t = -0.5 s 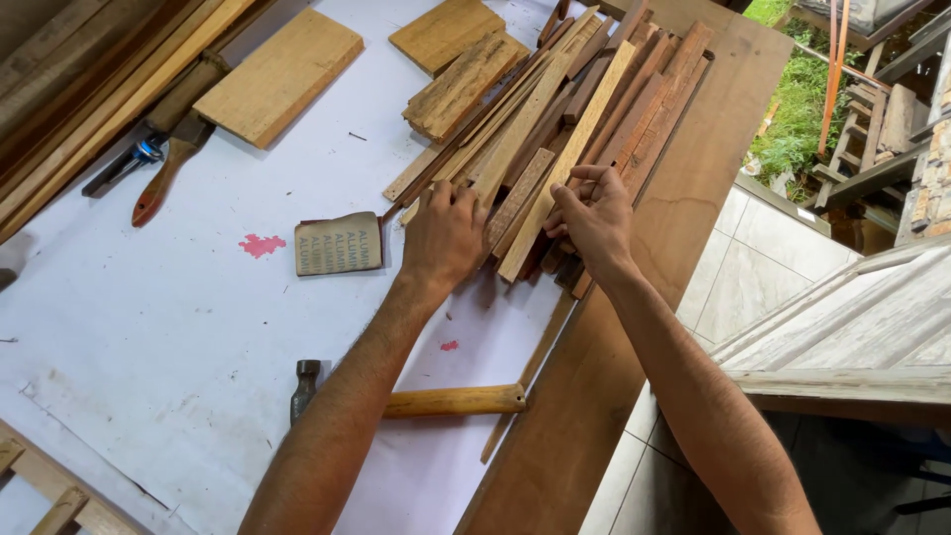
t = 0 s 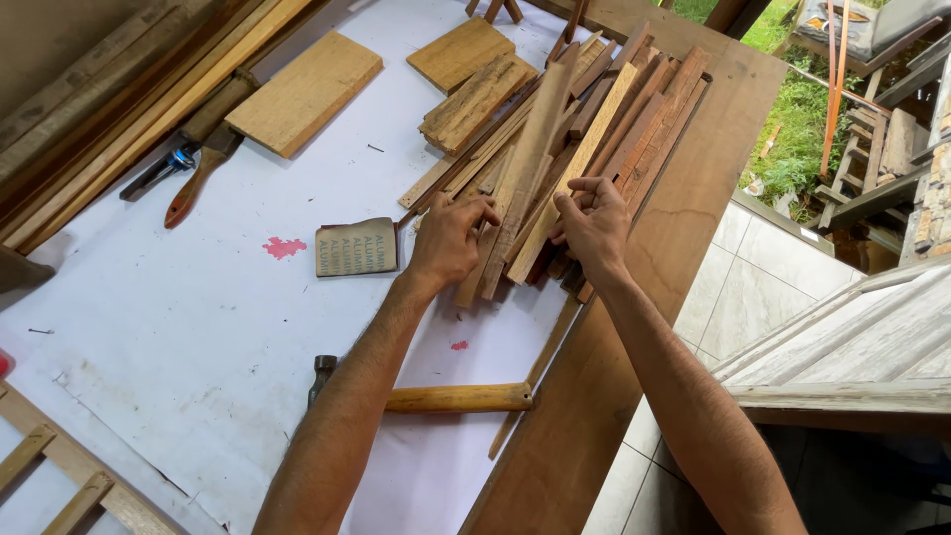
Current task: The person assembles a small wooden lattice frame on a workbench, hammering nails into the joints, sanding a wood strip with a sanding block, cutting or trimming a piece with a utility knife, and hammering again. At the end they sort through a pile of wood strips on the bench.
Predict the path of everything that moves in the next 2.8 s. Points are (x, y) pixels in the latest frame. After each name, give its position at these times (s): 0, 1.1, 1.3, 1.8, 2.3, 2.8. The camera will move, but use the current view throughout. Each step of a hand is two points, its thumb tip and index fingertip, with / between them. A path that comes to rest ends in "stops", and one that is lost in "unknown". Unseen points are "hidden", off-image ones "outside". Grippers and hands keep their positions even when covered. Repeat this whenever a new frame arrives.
light tan wood strip: (513, 181) (490, 145) (535, 192) (561, 193) (558, 194) (552, 197)
thin light wood slat: (513, 126) (513, 126) (513, 126) (518, 117) (519, 147) (515, 146)
left hand: (468, 230)/(493, 224) (463, 213)/(458, 221) (501, 229)/(494, 220) (446, 203)/(442, 204) (481, 234)/(471, 228) (486, 165)/(466, 161)
right hand: (560, 194)/(572, 187) (545, 196)/(559, 186) (536, 198)/(549, 183) (526, 207)/(536, 189) (521, 209)/(532, 194) (513, 207)/(529, 190)

